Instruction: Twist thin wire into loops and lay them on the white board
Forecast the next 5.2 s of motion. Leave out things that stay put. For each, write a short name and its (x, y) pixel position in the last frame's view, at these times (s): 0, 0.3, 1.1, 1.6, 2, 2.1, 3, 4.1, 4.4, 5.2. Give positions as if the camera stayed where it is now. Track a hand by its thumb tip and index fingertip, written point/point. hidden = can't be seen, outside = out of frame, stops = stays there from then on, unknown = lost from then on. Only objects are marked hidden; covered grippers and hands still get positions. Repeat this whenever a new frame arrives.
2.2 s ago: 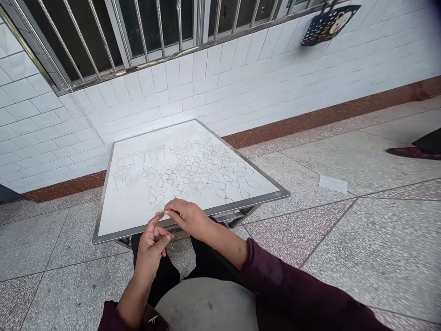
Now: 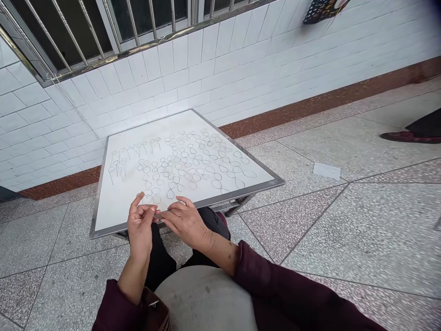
thin wire loop with stem: (156, 211) (154, 206) (156, 198) (156, 184) (161, 170) (162, 169) (163, 170) (169, 176) stops
left hand: (153, 205)/(143, 193) (149, 200)/(138, 188) (151, 186)/(141, 177) (155, 175)/(145, 169) (159, 163)/(150, 159) (161, 162)/(151, 158) (161, 163)/(154, 157) (172, 166)/(167, 160) stops
right hand: (165, 217)/(159, 214) (165, 220)/(160, 217) (168, 217)/(158, 209) (157, 185)/(158, 184) (162, 171)/(161, 173) (163, 170)/(161, 172) (165, 171)/(162, 175) (172, 165)/(171, 168) (173, 164)/(174, 168) (171, 164)/(174, 170)

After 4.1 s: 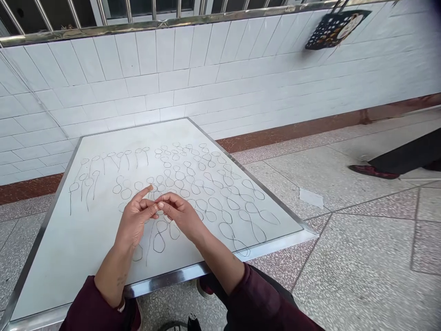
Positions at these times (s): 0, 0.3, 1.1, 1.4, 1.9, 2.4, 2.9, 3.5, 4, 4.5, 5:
thin wire loop with stem: (154, 219) (155, 219) (155, 215) (157, 214) (154, 215) (160, 215) (160, 214) (157, 211) (155, 205) (114, 198) (98, 187)
thin dark wire piece: hidden hidden hidden hidden hidden hidden hidden hidden (164, 194) (155, 197) (152, 201)
left hand: (159, 203)/(152, 186) (156, 201)/(153, 188) (159, 206)/(150, 186) (159, 205)/(150, 186) (153, 201)/(147, 186) (162, 208)/(155, 190) (162, 207)/(156, 190) (163, 209)/(156, 190) (157, 208)/(152, 192) (114, 198)/(105, 186) (99, 196)/(93, 184)
right hand: (159, 201)/(157, 204) (162, 199)/(162, 205) (158, 199)/(161, 207) (157, 202)/(163, 208) (156, 202)/(158, 208) (163, 196)/(165, 203) (161, 199)/(165, 205) (161, 198)/(164, 204) (170, 184)/(170, 191) (160, 189)/(161, 197) (157, 193)/(157, 201)

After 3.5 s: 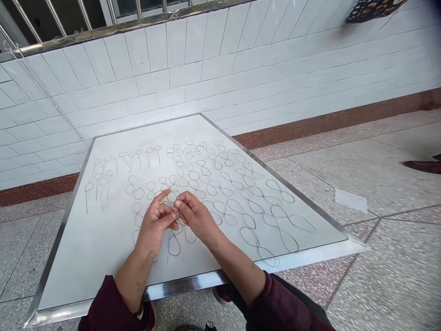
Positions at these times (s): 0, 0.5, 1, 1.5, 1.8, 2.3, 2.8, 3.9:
thin wire loop with stem: (173, 213) (170, 207) (128, 199) (112, 187) (113, 186) (112, 184) (114, 184) (116, 182)
thin dark wire piece: hidden (179, 196) (170, 198) (167, 203) stops
left hand: (178, 211)/(170, 191) (172, 211)/(166, 193) (127, 198)/(118, 186) (113, 196)/(106, 184) (113, 195)/(108, 185) (114, 194)/(109, 184) (115, 194)/(111, 183) (123, 197)/(120, 186)
right hand: (176, 199)/(179, 206) (186, 185)/(185, 192) (175, 191)/(175, 199) (171, 195)/(171, 203) (170, 196)/(171, 204) stops

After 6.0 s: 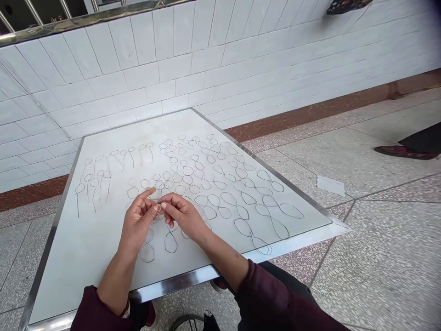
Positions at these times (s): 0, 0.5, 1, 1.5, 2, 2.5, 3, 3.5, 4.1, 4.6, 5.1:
left hand: (157, 204)/(154, 188) (157, 205)/(155, 191) (158, 206)/(154, 191) (156, 206)/(152, 191) (154, 205)/(151, 189) (154, 208)/(152, 191) (155, 207)/(153, 190) (149, 211)/(150, 195) (146, 200)/(138, 187) (147, 201)/(138, 187) (142, 201)/(133, 190)
right hand: (162, 202)/(160, 204) (165, 197)/(164, 203) (162, 201)/(161, 206) (164, 202)/(160, 202) (171, 203)/(159, 192) (170, 203)/(164, 197) (174, 202)/(163, 194) (179, 209)/(165, 210) (168, 215)/(160, 213) (162, 218)/(157, 211) (163, 218)/(156, 213)

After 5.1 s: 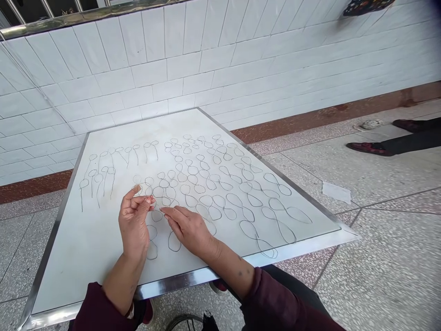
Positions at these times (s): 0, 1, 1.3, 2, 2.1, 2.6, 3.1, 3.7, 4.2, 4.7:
thin dark wire piece: (156, 203) (173, 218) (173, 210) (163, 200) (163, 200) (165, 205) (170, 207) (172, 205) (180, 204) (171, 195)
left hand: (148, 197)/(139, 187) (171, 206)/(155, 185) (172, 205)/(159, 185) (163, 200)/(153, 184) (163, 201)/(154, 185) (168, 203)/(159, 188) (173, 207)/(165, 189) (175, 211)/(166, 190) (180, 219)/(175, 194) (159, 203)/(154, 186)
right hand: (168, 216)/(161, 211) (174, 208)/(166, 205) (171, 199)/(166, 201) (165, 190)/(159, 192) (165, 191)/(159, 192) (165, 195)/(163, 201) (167, 197)/(169, 202) (171, 191)/(173, 197) (183, 180)/(184, 186) (180, 181)/(181, 188)

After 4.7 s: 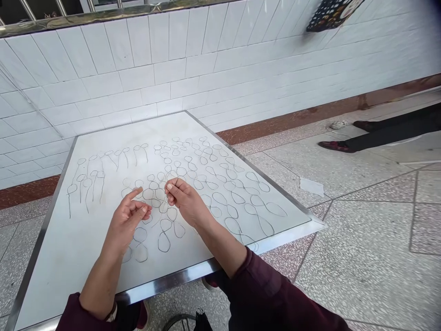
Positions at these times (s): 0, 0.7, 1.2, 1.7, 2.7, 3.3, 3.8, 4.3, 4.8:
thin dark wire piece: (158, 197) (158, 209) (165, 205) (167, 205) (151, 206) (151, 208) (149, 205) (144, 208) (145, 209)
left hand: (147, 205)/(142, 188) (160, 214)/(155, 194) (164, 218)/(160, 196) (163, 217)/(161, 199) (150, 205)/(145, 191) (150, 206)/(148, 193) (146, 204)/(141, 192) (142, 203)/(136, 191) (143, 205)/(136, 192)
right hand: (166, 183)/(168, 190) (154, 195)/(157, 200) (164, 186)/(166, 191) (169, 181)/(171, 188) (152, 198)/(146, 199) (151, 199)/(147, 200) (151, 198)/(151, 202) (147, 207)/(149, 217) (146, 210)/(150, 218)

